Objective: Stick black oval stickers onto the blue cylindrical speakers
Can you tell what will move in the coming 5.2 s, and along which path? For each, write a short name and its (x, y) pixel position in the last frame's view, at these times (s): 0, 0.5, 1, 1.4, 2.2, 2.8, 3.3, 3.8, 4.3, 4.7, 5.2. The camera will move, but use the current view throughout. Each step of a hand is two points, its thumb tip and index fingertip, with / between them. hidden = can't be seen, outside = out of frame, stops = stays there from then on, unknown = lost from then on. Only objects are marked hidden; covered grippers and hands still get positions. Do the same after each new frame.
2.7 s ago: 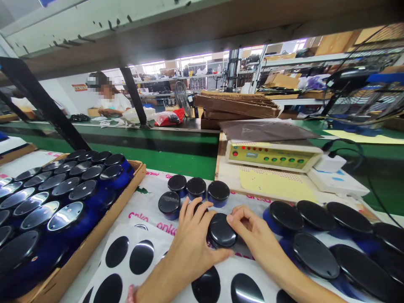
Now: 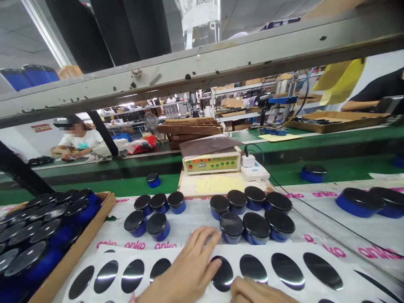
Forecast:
blue cylindrical speaker: (176, 202) (176, 202) (178, 205) (177, 205) (177, 204) (179, 194) (166, 186) (154, 180) stops
blue cylindrical speaker: (237, 201) (237, 201) (237, 201) (237, 201) (237, 201) (237, 201) (237, 201) (237, 201) (237, 201) (238, 201) (233, 194)
blue cylindrical speaker: (256, 228) (256, 228) (256, 228) (256, 228) (256, 228) (256, 228) (256, 228) (256, 228) (255, 222) stops
blue cylindrical speaker: (280, 226) (280, 226) (280, 226) (280, 226) (280, 226) (280, 226) (280, 226) (295, 225) stops
black oval sticker: hidden (227, 231) (168, 194) (169, 197) (171, 198) (176, 191) (164, 183) (153, 177) stops
left hand: (218, 262)/(228, 238) (189, 216)/(182, 196) (179, 212)/(176, 193) (179, 210)/(175, 194) (179, 211)/(176, 195) (181, 197)/(183, 183) (187, 176)/(184, 170) (234, 240)/(242, 218) (223, 222)/(231, 208) (214, 214)/(221, 195) (214, 214)/(215, 194)

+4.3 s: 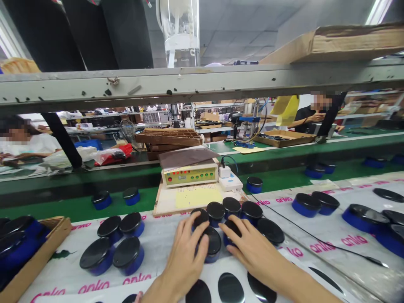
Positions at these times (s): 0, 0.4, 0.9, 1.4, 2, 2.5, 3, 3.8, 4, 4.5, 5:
blue cylindrical speaker: (215, 213) (216, 213) (211, 207) (168, 214) (152, 226) stops
blue cylindrical speaker: (232, 209) (232, 209) (232, 209) (232, 209) (228, 209) (220, 204) (223, 210) stops
blue cylindrical speaker: (251, 213) (251, 213) (251, 213) (251, 213) (251, 213) (251, 213) (251, 213) (250, 213) (241, 199) (205, 221) (155, 251)
left hand: (202, 238)/(209, 221) (193, 230)/(200, 208) (193, 230)/(194, 208) (195, 232)/(198, 213) (194, 232)/(197, 209) (195, 233)/(197, 208) (211, 241)/(207, 214) (211, 241)/(210, 220) (211, 241)/(210, 219) unknown
right hand: (230, 244)/(220, 227) (222, 223)/(208, 205) (211, 212)/(202, 199) (164, 210)/(158, 212) (223, 209)/(217, 201) (216, 206)/(210, 200) (222, 238)/(216, 216) (242, 214)/(237, 200) (235, 200)/(230, 194) unknown

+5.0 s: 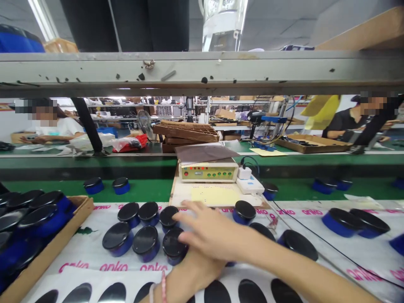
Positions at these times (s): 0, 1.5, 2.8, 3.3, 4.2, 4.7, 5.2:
blue cylindrical speaker: (244, 213) (258, 214) stops
blue cylindrical speaker: (297, 246) (280, 245) (279, 238) stops
left hand: (219, 222)/(215, 216) (249, 266)/(238, 213) outside/(222, 282) outside/(195, 282) (179, 261)/(166, 223) stops
right hand: (186, 235)/(177, 220) (266, 228)/(255, 204) unknown

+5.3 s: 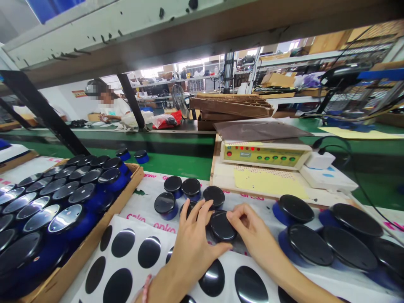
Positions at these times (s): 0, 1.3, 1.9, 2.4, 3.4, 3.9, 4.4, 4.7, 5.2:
blue cylindrical speaker: (222, 229) (191, 161) (165, 159) stops
blue cylindrical speaker: (293, 211) (293, 211) (289, 207) (315, 217) (309, 215) (304, 213) stops
blue cylindrical speaker: (306, 246) (306, 246) (307, 252) (275, 246) (222, 226) (222, 226) (222, 225) (224, 227) (224, 230)
blue cylindrical speaker: (346, 250) (346, 250) (346, 250) (346, 250) (339, 256) (343, 254) stops
black oval sticker: (223, 225) (192, 155) (164, 155) stops
left hand: (225, 244)/(215, 203) (197, 156)/(193, 149) (284, 217)/(309, 204) (237, 221)/(256, 191) outside/(318, 291) outside/(284, 276) (235, 244)/(227, 206) (230, 245)/(216, 196) (231, 247)/(216, 196)
right hand: (229, 210)/(234, 222) outside/(359, 293) (313, 265)/(291, 231) (290, 263)/(267, 226) (322, 237)/(306, 213) unknown

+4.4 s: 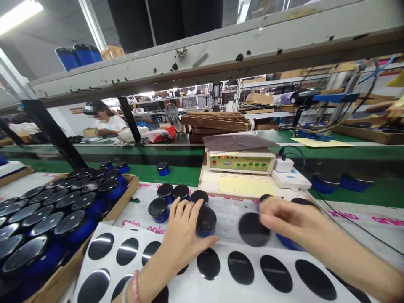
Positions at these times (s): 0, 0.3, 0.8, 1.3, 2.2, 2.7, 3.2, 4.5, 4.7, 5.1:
blue cylindrical speaker: (268, 202) (268, 202) (268, 202) (268, 202) (268, 202) (268, 202) (268, 202) (273, 210) (269, 207) (269, 207)
blue cylindrical speaker: (205, 221) (207, 224) (205, 225) (204, 224) (206, 221) (208, 200) (181, 169) stops
blue cylindrical speaker: (332, 242) (332, 242) (332, 242) (332, 242) (332, 242) (332, 242) (332, 242) (343, 248) stops
black oval sticker: hidden (198, 213) (193, 213) (195, 213) (204, 215) (211, 196) (182, 166) stops
left hand: (214, 235)/(206, 204) (212, 239)/(199, 196) (213, 241)/(198, 196) (213, 239)/(200, 198) (212, 235)/(213, 209) (207, 212)/(217, 199) (184, 165)/(181, 161) (274, 222)/(282, 205) (274, 220)/(279, 194) (276, 218)/(278, 193)

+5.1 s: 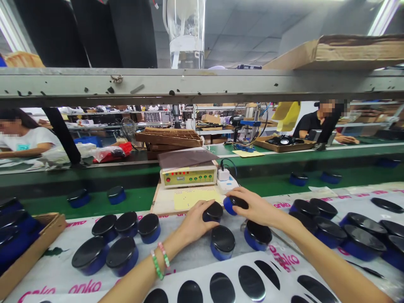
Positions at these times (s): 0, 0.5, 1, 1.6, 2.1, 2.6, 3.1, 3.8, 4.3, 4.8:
blue cylindrical speaker: (235, 205) (196, 208) (148, 255) (148, 253) (148, 253) (149, 249) (153, 256) stops
blue cylindrical speaker: (213, 214) (234, 216) stops
black oval sticker: hidden hidden hidden hidden hidden (182, 245) (154, 251) stops
left hand: (217, 224)/(217, 200) (167, 218)/(174, 203) (159, 242)/(165, 224) outside/(224, 282) outside/(219, 286) (158, 258)/(145, 239) (158, 268)/(151, 238) (158, 265)/(151, 237) stops
right hand: (234, 207)/(225, 197) (191, 212)/(182, 206) (186, 229)/(182, 214) (256, 265)/(244, 262) unknown

